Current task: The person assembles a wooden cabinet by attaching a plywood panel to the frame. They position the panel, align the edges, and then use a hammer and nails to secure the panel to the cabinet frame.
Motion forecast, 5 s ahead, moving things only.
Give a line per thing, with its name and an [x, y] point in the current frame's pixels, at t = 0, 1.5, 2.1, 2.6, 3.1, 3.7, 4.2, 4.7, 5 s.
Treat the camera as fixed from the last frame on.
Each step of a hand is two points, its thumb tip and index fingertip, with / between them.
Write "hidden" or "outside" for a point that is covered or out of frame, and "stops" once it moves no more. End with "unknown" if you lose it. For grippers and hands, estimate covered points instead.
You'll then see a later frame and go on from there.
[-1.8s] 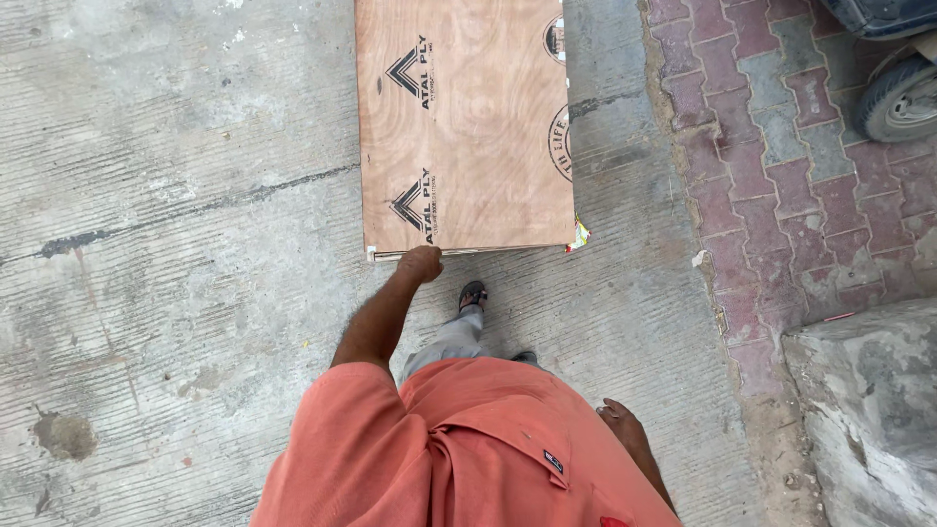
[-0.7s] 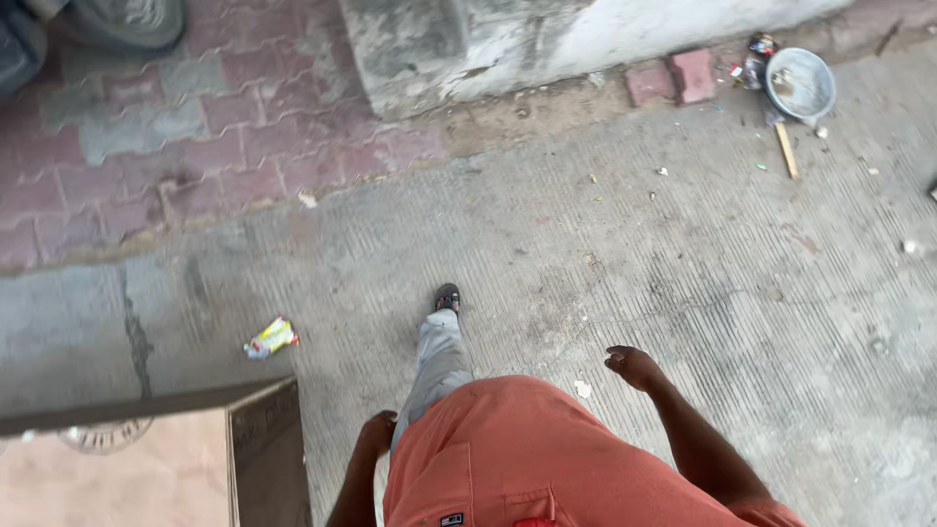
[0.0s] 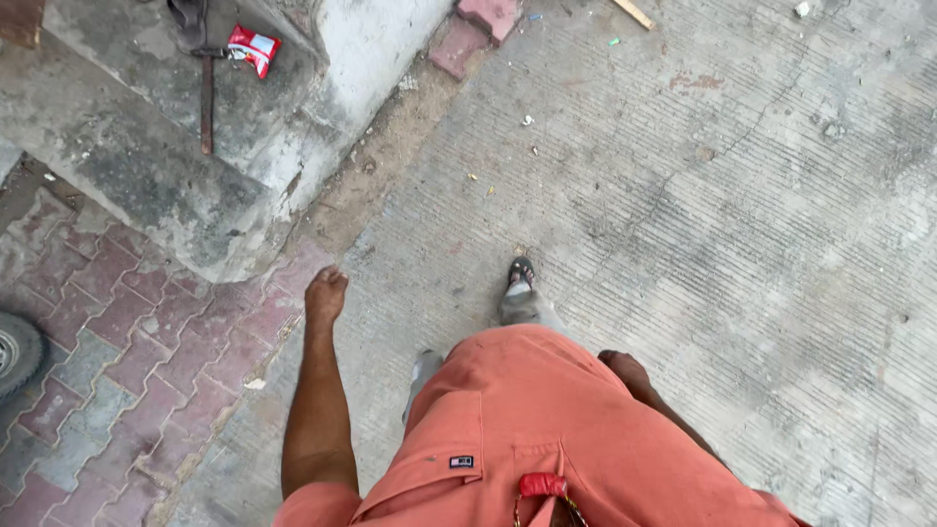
hammer with wooden handle: [206, 91] [206, 91] [216, 119] [252, 129] [286, 166] [321, 281] [429, 331] [358, 356] [321, 425]
left hand: [354, 270]/[342, 262] [321, 324]/[317, 332] [410, 217]/[412, 220] [379, 213]/[386, 226] [341, 204]/[340, 220] [304, 266]/[306, 272] [420, 313]/[436, 318] [340, 350]/[360, 343] [299, 422]/[325, 412]
right hand: [590, 362]/[590, 361] [367, 158]/[369, 160] [218, 118]/[200, 123] [243, 114]/[226, 116] [278, 146]/[275, 166] [271, 265]/[274, 285] outside/[4, 369] outside outside

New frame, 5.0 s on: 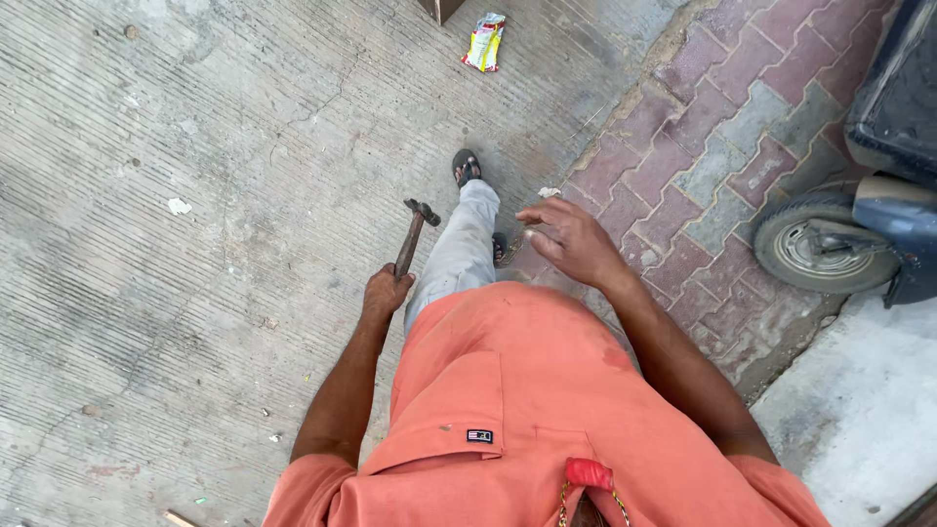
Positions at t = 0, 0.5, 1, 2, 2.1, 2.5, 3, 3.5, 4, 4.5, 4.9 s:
hammer with wooden handle: [407, 252] [455, 187] [559, 175] [470, 110] [464, 112] [459, 123] stops
yellow and white plastic packet: [485, 42] [485, 42] [485, 42] [483, 61] [486, 67] [478, 74] [479, 88] [483, 102] [496, 99] stops
left hand: [418, 270]/[399, 269] [478, 206]/[462, 205] [586, 199]/[567, 209] [480, 109]/[478, 123] [472, 108]/[466, 123] [467, 116]/[458, 130] [473, 133]/[461, 132] [483, 109]/[470, 109] [487, 110]/[480, 106] stops
right hand: [526, 240]/[518, 220] [614, 202]/[606, 203] [730, 122]/[710, 138] [492, 50]/[486, 55] [497, 60]/[492, 60] [471, 80]/[457, 73] [469, 96]/[462, 86] [479, 100]/[467, 95] [491, 98]/[484, 99] [491, 42]/[483, 43] [496, 23]/[491, 22]

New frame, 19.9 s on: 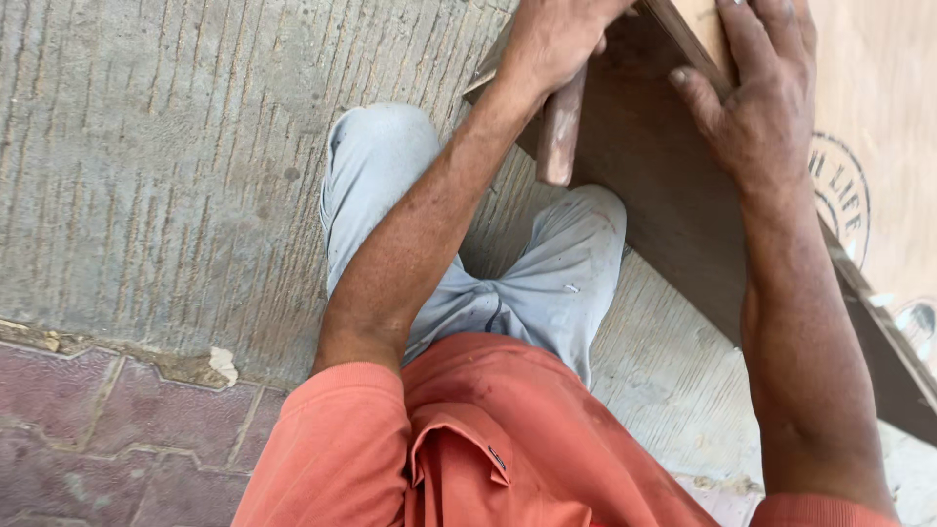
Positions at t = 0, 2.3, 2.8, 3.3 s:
hammer with wooden handle: [565, 88] outside outside outside
plywood cabinet: [776, 176] [847, 170] stops
right hand: [686, 88]/[730, 20] [702, 55]/[724, 11] unknown

